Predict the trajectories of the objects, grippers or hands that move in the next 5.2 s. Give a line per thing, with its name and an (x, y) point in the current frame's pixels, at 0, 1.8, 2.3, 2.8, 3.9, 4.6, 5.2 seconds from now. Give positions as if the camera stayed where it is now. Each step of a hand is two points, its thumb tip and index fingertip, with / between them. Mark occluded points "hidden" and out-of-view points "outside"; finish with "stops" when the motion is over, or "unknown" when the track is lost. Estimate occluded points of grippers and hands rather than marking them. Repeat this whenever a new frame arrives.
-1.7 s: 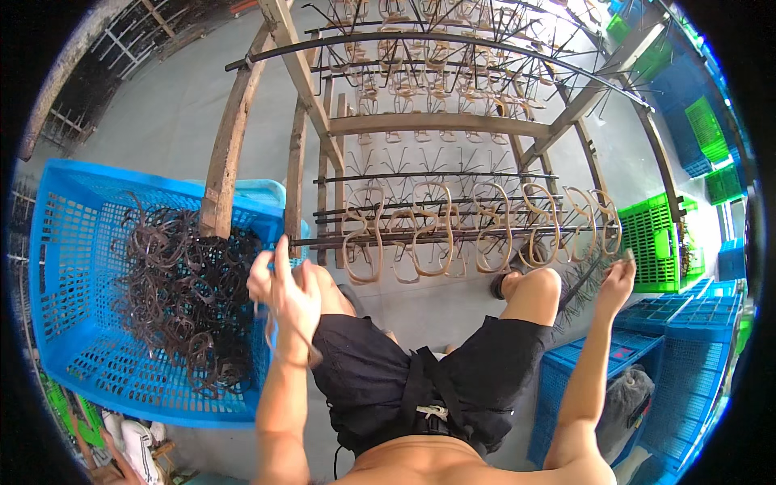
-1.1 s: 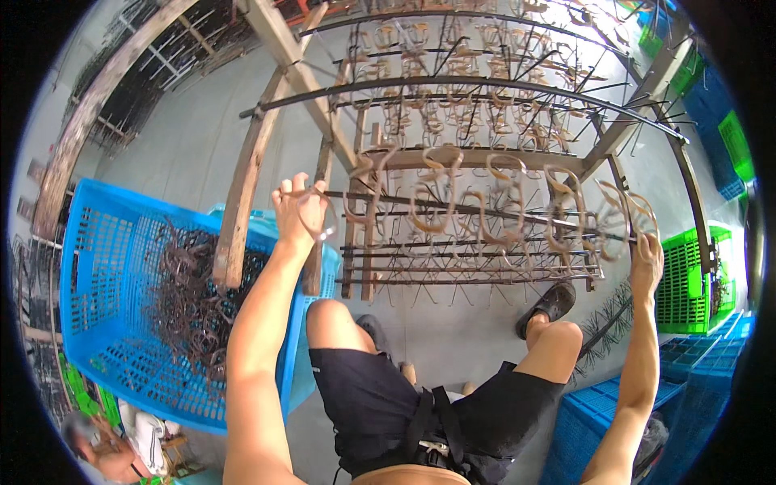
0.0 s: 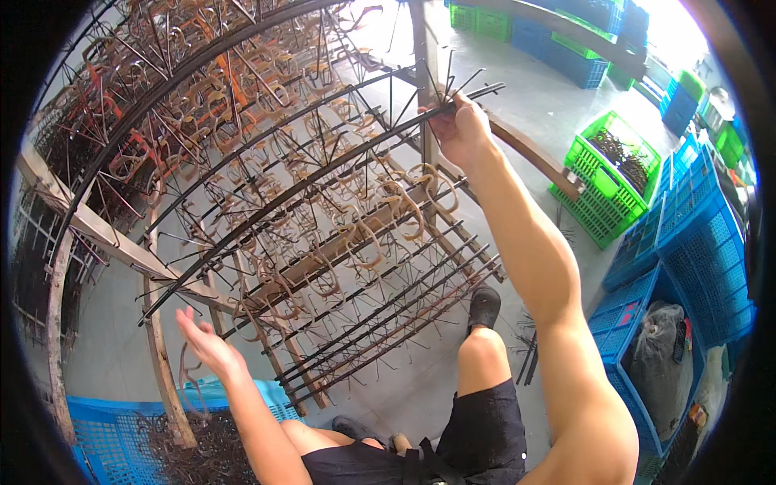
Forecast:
black pronged metal rod: (303, 184) (402, 328) stops
brown eyeglass frame: (192, 366) outside (570, 259) (511, 245) (508, 241) (506, 238) (500, 253)
brown eyeglass frame: hidden hidden hidden hidden outside (346, 471) (357, 465)
brown eyeglass frame: hidden hidden hidden hidden hidden (308, 430) (325, 424)
left hand: (179, 319)/(179, 309) outside (253, 449)/(240, 439) (215, 450)/(215, 444) (215, 482)/outside (318, 448)/(336, 447) (333, 445)/(357, 446)
right hand: (457, 94)/(439, 97) outside/(363, 484) (591, 273)/(583, 260) (528, 244)/(523, 243) (517, 238)/(510, 234) (522, 236)/(517, 238) (509, 245)/(503, 242)

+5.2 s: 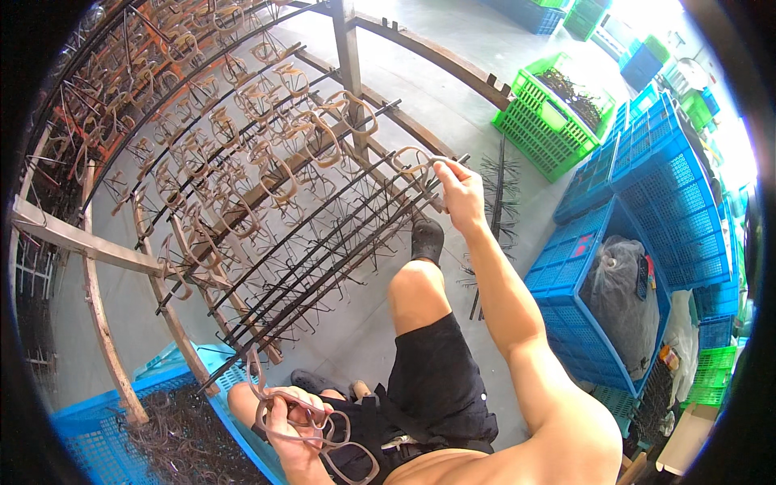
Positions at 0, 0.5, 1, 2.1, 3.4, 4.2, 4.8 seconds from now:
brown eyeglass frame: (297, 418) (311, 418) (307, 407) (400, 385) (385, 198) stops
brown eyeglass frame: (337, 446) (345, 447) (357, 437) (358, 459) (359, 407) (357, 238) (341, 241)
brown eyeglass frame: (257, 376) (265, 370) (266, 369) (353, 414) (339, 365) (338, 372) (347, 376)
left hand: (269, 399)/(294, 397) (282, 397)/(301, 394) (284, 386)/(305, 385) (374, 419)/(387, 407) (312, 395)/(323, 388) (342, 392)/(332, 378) (321, 402)/(312, 386)
right hand: (437, 166)/(431, 164) (436, 167)/(430, 164) (444, 154)/(439, 154) (397, 385)/(387, 378) (400, 193)/(396, 190) (378, 236)/(370, 226) (357, 235)/(351, 226)

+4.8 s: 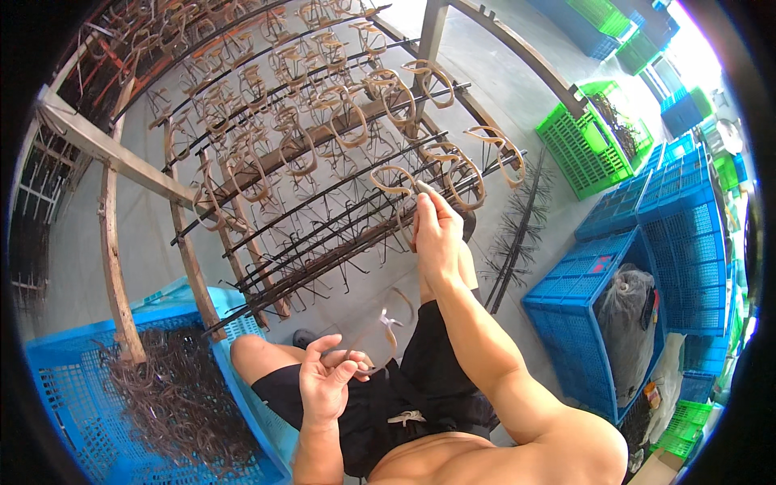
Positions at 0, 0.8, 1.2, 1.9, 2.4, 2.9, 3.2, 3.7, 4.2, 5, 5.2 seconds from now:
brown eyeglass frame: (382, 339) (357, 368) (359, 220) (339, 239) (364, 228) (350, 234) stops
brown eyeglass frame: hidden hidden hidden hidden (200, 387) (205, 400) (214, 389) (251, 389) (311, 251) (284, 269) (286, 266)
brown eyeglass frame: hidden hidden hidden hidden (176, 383) (165, 410) (161, 413) (195, 391) (226, 380) (259, 370) (262, 370)
brown eyeglass frame: hidden hidden hidden hidden hidden (184, 419) (194, 422) (234, 410) (254, 403) (263, 405) (262, 401)
left hand: (349, 364)/(342, 344) (314, 371)/(326, 356) (216, 371)/(201, 374) (205, 384)/(203, 386) (161, 406)/(152, 392) (172, 445)/(162, 435) (168, 455)/(159, 442) (185, 430)/(184, 424) (203, 410)/(203, 387) (231, 409)/(228, 383) (231, 407)/(228, 386)
right hand: (420, 198)/(413, 188) (369, 358)/(361, 343) (376, 221)/(373, 216) (352, 228)/(353, 219) (369, 224)/(377, 212) (211, 375)/(206, 357) (226, 367)/(220, 342) (258, 379)/(254, 390) (327, 250)/(324, 238) (294, 262)/(294, 245) (297, 260)/(297, 242)

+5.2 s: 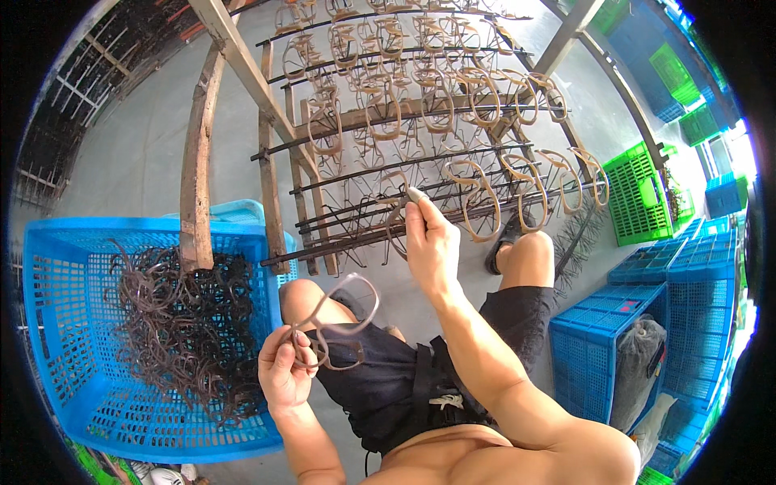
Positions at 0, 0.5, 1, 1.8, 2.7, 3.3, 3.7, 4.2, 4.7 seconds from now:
brown eyeglass frame: (396, 212) (406, 210) (419, 218) stops
brown eyeglass frame: (333, 315) (347, 326) (344, 291) (323, 307) (357, 218) (351, 219) (337, 229) (351, 242) (351, 242)
brown eyeglass frame: (323, 349) (306, 347) (322, 331) (281, 311) (327, 304) (331, 287) (329, 276) (364, 287) (366, 301)
left hand: (282, 349)/(284, 325) (287, 345)/(291, 325) (325, 352)/(314, 333) (273, 315)/(274, 303) (325, 248)/(323, 256) (326, 239)/(330, 240) (325, 239)/(334, 245) (343, 242)/(345, 247) (353, 258)/(356, 263)
right hand: (412, 210)/(413, 193) (423, 203)/(420, 193) (387, 311)/(398, 268) (351, 312)/(354, 282) (376, 223)/(377, 214) (366, 225)/(366, 217) (349, 233)/(353, 219) (415, 193)/(426, 167) (405, 204)/(412, 169)

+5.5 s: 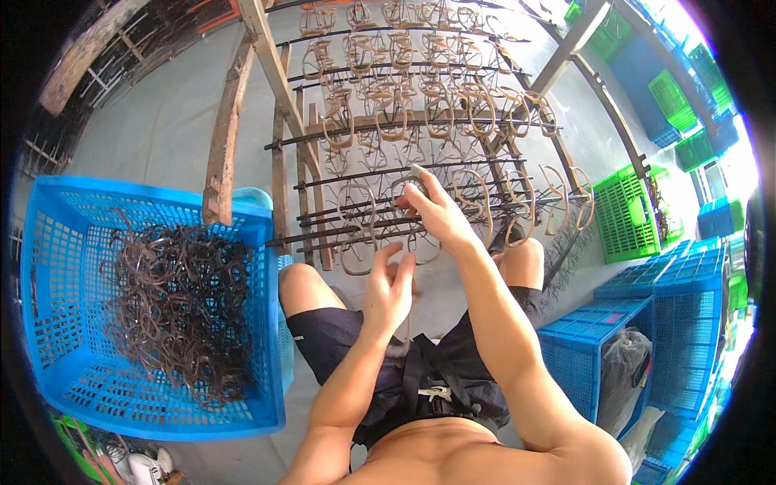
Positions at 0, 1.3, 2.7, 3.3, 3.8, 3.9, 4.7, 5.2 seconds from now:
brown eyeglass frame: (406, 285) (425, 311) (372, 278) (612, 211) (568, 199) (564, 193) (558, 186) (559, 186)
brown eyeglass frame: hidden hidden hidden hidden hidden hidden (202, 290) (216, 300)
left hand: (413, 257)/(410, 254) (423, 289)/(417, 282) (391, 301)/(393, 297) (238, 293)/(225, 287) (218, 289)/(212, 285) (216, 285)/(212, 282) (199, 289)/(202, 282) (179, 315)/(180, 295)
right hand: (413, 188)/(417, 172) (457, 245)/(462, 213) (432, 301)/(428, 261) (618, 226)/(613, 220) (583, 198)/(577, 197) (581, 193)/(575, 193) (570, 187)/(565, 185) (577, 185)/(570, 183)

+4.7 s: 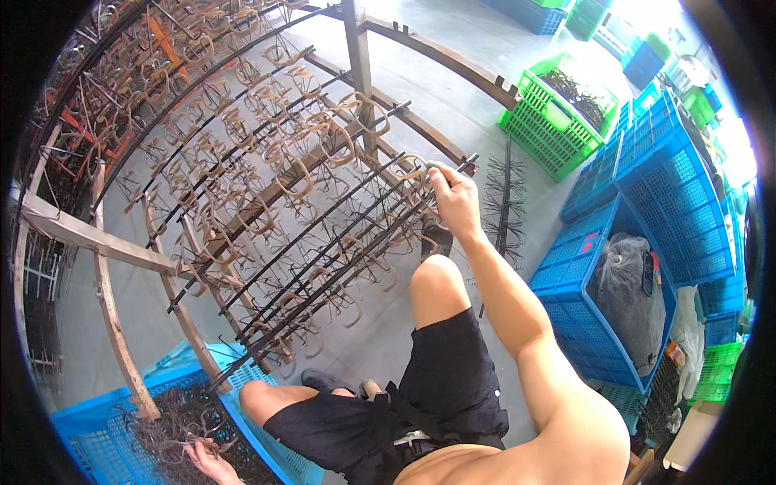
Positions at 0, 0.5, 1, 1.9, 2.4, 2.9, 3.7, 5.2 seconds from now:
brown eyeglass frame: (418, 182) (426, 175) (435, 186) stops
brown eyeglass frame: (194, 443) (205, 446) (239, 423) (393, 209) (376, 217) (386, 213) (397, 221) (397, 221)
brown eyeglass frame: hidden (203, 454) (207, 461) (336, 379) (334, 365) (335, 349) (323, 322) (349, 246)
brown eyeglass frame: hidden (219, 462) outside (361, 427) (362, 417) (355, 386) (357, 369) (350, 372)
left hand: (193, 441)/(193, 434) (190, 467)/(183, 453) (233, 483)/(240, 463) (318, 407)/(330, 389) (311, 392)/(332, 374) (327, 390)/(338, 361) (325, 366)/(328, 337) (340, 388)/(330, 372)
right hand: (434, 172)/(431, 170) (447, 159)/(440, 161) (293, 360)/(280, 347) (418, 205)/(411, 204) (393, 214)/(389, 206) (396, 212)/(395, 204) (354, 352)/(344, 326) (362, 245)/(361, 231)

